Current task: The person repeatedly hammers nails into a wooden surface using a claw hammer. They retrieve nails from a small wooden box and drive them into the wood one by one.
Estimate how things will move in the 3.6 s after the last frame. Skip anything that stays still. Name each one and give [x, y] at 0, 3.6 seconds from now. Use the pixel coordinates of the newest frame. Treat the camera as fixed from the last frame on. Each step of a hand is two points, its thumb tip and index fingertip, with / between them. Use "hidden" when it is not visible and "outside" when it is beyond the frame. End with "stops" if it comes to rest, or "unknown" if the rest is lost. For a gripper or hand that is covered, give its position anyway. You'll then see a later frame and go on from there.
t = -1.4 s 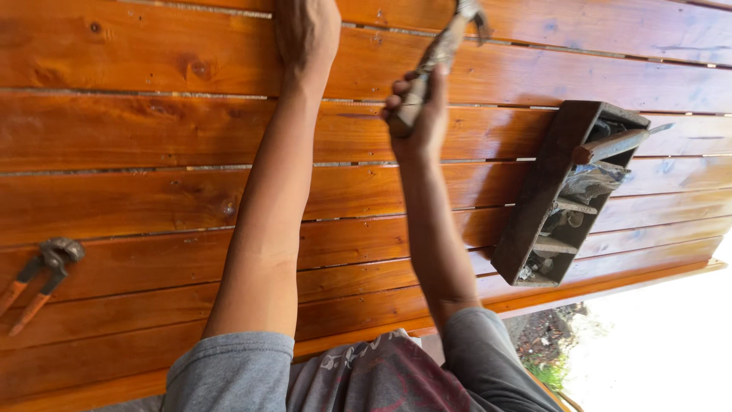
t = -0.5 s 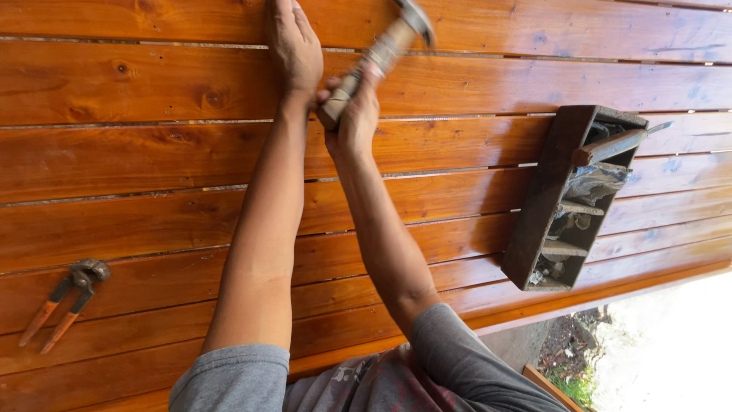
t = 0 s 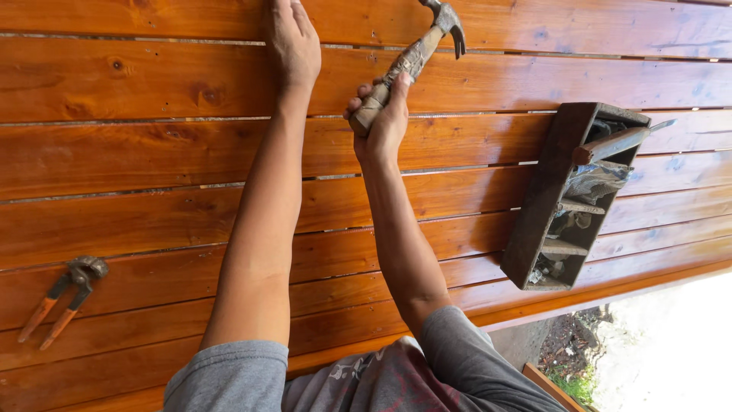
claw hammer with wrapped wooden handle: [411, 62] [396, 25]
right hand: [404, 72]/[374, 78] [402, 47]/[417, 46]

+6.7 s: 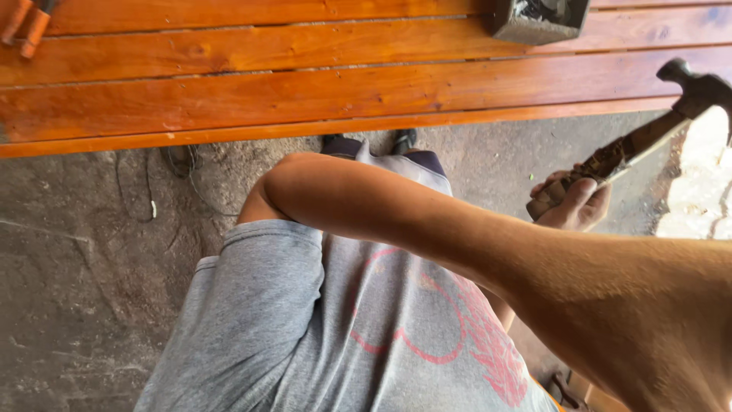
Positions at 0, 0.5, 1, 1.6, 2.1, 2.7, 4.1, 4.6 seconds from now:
claw hammer with wrapped wooden handle: [633, 145] [654, 170] [701, 148] [706, 136] [691, 111] [667, 108] [594, 36] [551, 42]
right hand: [596, 182]/[586, 170] [610, 203]/[600, 191] [681, 174]/[650, 170] [687, 161]/[654, 160] [672, 140]/[640, 141] [657, 127]/[627, 129] [558, 99]/[579, 75] [519, 110]/[535, 86]

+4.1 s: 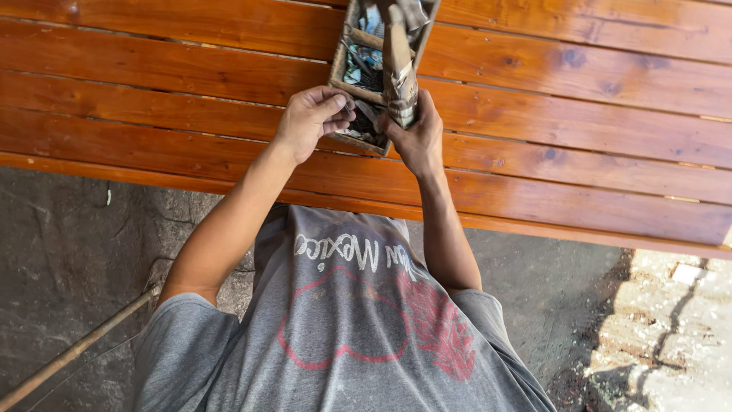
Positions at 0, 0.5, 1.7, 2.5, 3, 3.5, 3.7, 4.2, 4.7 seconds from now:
claw hammer with wrapped wooden handle: [398, 63] [359, 66] [289, 27] outside outside outside outside outside outside
small metal nail: [350, 111] [345, 112] [283, 71] outside outside outside outside outside outside
left hand: [344, 100]/[350, 99] [337, 112]/[341, 104] [266, 77]/[272, 71] outside unknown
right hand: [382, 116]/[399, 96] [344, 123]/[359, 104] [280, 79]/[298, 73] outside outside outside outside outside outside

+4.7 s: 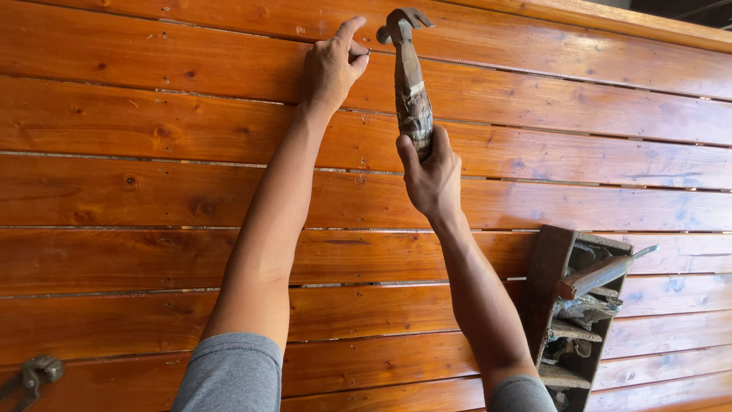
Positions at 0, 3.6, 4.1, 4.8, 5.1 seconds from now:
claw hammer with wrapped wooden handle: [411, 89] [410, 105] [374, 118] [435, 138] [438, 135]
left hand: [366, 54]/[361, 18] [313, 88]/[309, 100] unknown
right hand: [399, 135]/[417, 135] [399, 137]/[414, 137] [380, 146]/[393, 147] [415, 169]/[415, 170] [417, 169]/[417, 170]

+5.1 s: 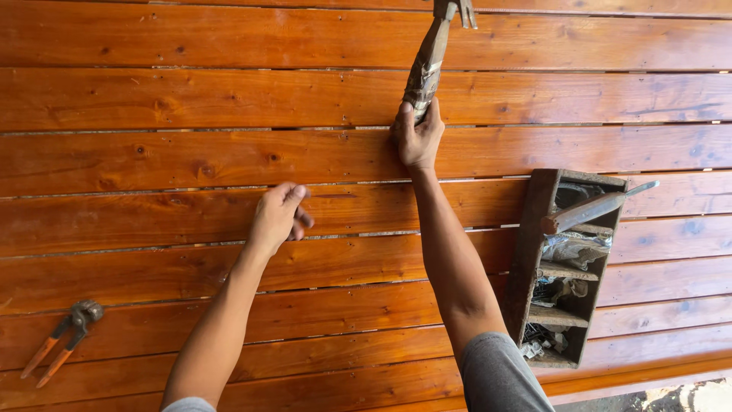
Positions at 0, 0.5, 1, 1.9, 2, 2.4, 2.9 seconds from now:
claw hammer with wrapped wooden handle: [429, 59] [427, 63] [426, 66] [419, 60] [418, 60] [401, 65] [356, 81]
left hand: [299, 189]/[306, 194] [315, 231]/[328, 222] [288, 205]/[294, 205] [326, 47]/[318, 13] [325, 47]/[315, 14] [326, 45]/[312, 8] [327, 44]/[318, 19]
right hand: [406, 101]/[409, 102] [404, 101]/[408, 104] [403, 102]/[406, 105] [398, 99]/[401, 102] [398, 98]/[401, 101] [381, 113]/[393, 108] [357, 126]/[376, 126]

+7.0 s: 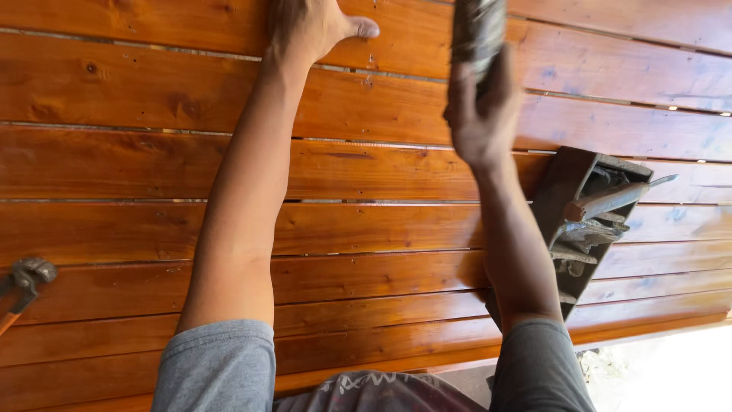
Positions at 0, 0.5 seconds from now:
claw hammer with wrapped wooden handle: [479, 17] [458, 44]
right hand: [458, 61]/[465, 49] [441, 97]/[453, 91]

